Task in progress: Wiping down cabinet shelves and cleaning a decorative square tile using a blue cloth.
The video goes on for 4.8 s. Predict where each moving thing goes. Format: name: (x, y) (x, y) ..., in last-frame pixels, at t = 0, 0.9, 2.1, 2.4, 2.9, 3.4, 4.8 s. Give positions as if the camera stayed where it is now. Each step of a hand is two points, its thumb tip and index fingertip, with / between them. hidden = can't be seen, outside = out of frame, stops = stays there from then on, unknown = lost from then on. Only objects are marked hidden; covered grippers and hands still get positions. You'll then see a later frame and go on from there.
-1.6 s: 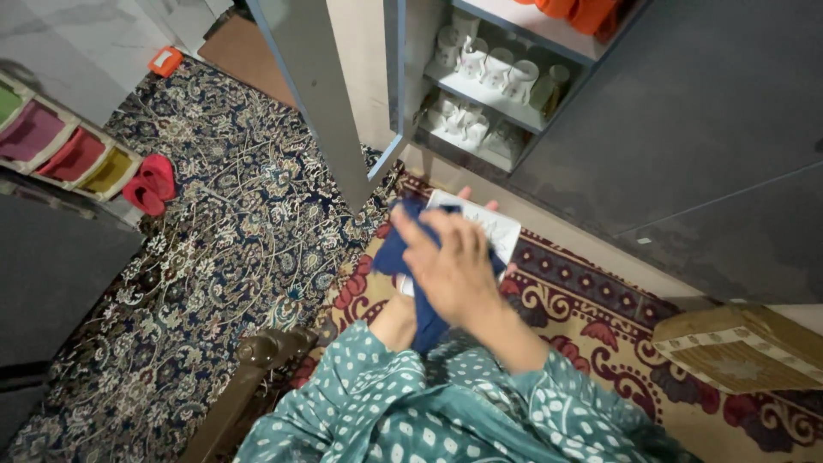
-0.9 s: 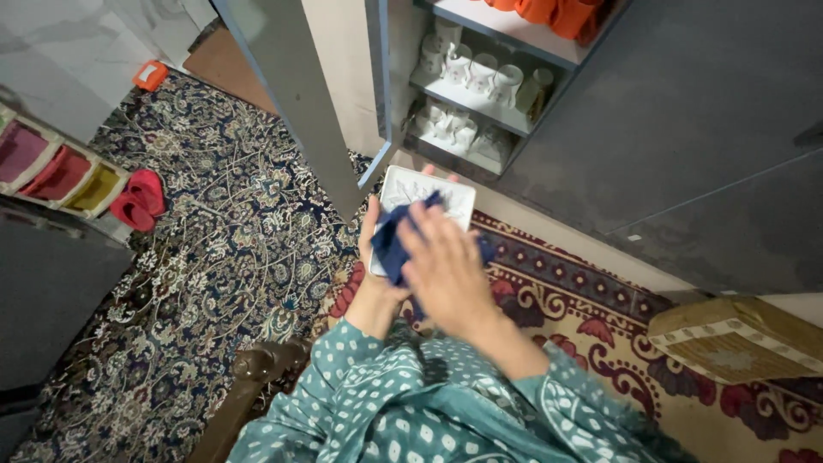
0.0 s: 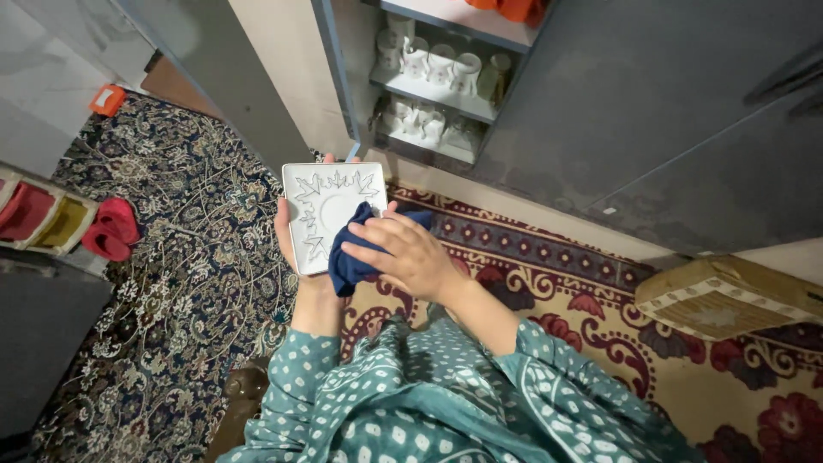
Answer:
white square decorative plate: (336, 216) (396, 240) (452, 264) (453, 250) (455, 248) (428, 219) (412, 208)
dark blue cloth: (360, 251) (445, 274) (473, 259) (474, 242) (471, 241) (455, 236) (399, 205)
left hand: (280, 200)/(334, 157) (367, 229)/(372, 209) (455, 281)/(454, 276) (453, 279)/(452, 275) (452, 282)/(449, 253) (396, 245)/(419, 234) (373, 219)/(403, 202)
right hand: (378, 274)/(343, 249) (441, 265)/(438, 249) (500, 199)/(476, 218) (513, 193)/(485, 194) (502, 212)/(475, 208) (454, 227)/(465, 217) (389, 210)/(379, 170)

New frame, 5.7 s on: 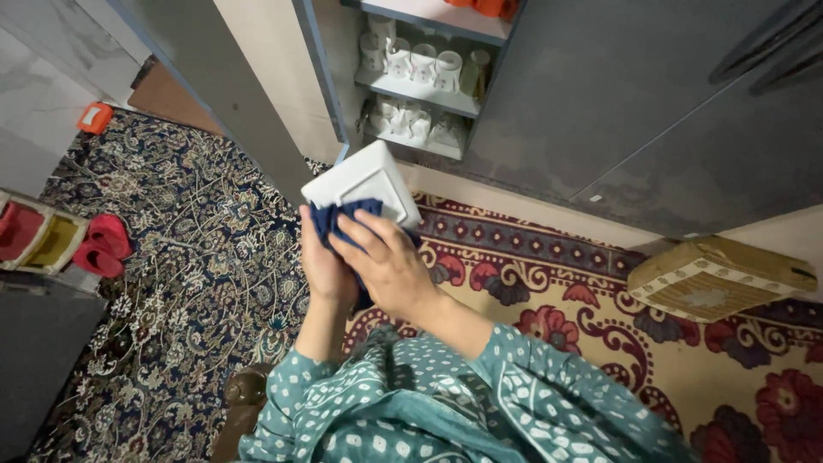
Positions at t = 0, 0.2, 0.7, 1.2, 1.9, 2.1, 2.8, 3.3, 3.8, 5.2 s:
white square decorative plate: (363, 199) (390, 209) (352, 205) (378, 204) (383, 235) (396, 253) (410, 249) (408, 262) (391, 256) (385, 253)
dark blue cloth: (354, 229) (370, 237) (386, 223) (409, 250) (409, 264) (447, 221) (397, 258) (420, 263) (366, 284) (377, 245)
left hand: (301, 212)/(339, 194) (317, 224)/(350, 203) (311, 239)/(343, 215) (323, 223)/(362, 214) (334, 227)/(374, 206) (349, 234)/(395, 215) (369, 226)/(410, 216) (372, 238)/(415, 223) (351, 235)/(393, 219) (343, 230)/(386, 205)
right hand: (356, 261)/(331, 234) (337, 224)/(317, 189) (396, 206)/(401, 176) (418, 223)/(437, 201) (420, 252)/(443, 219) (459, 216)/(489, 162) (416, 305)/(388, 282) (418, 275)/(419, 236) (367, 311)/(356, 268) (378, 271)/(375, 251)

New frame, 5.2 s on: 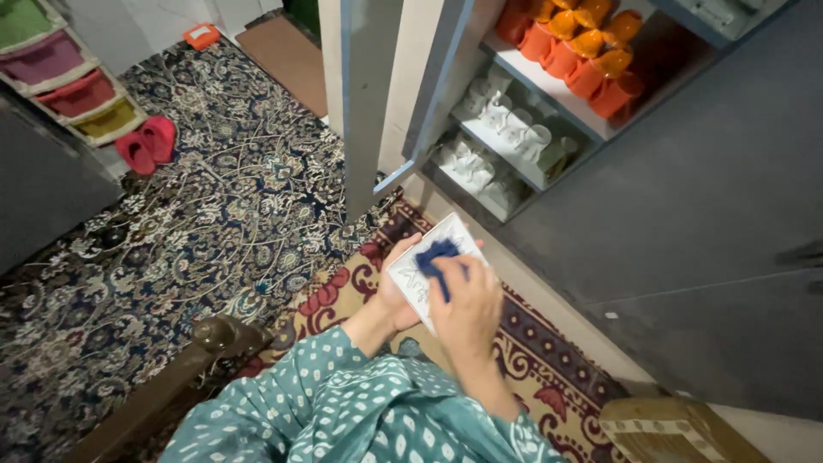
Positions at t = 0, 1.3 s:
left hand: (412, 233)/(460, 228) (417, 245)/(456, 250)

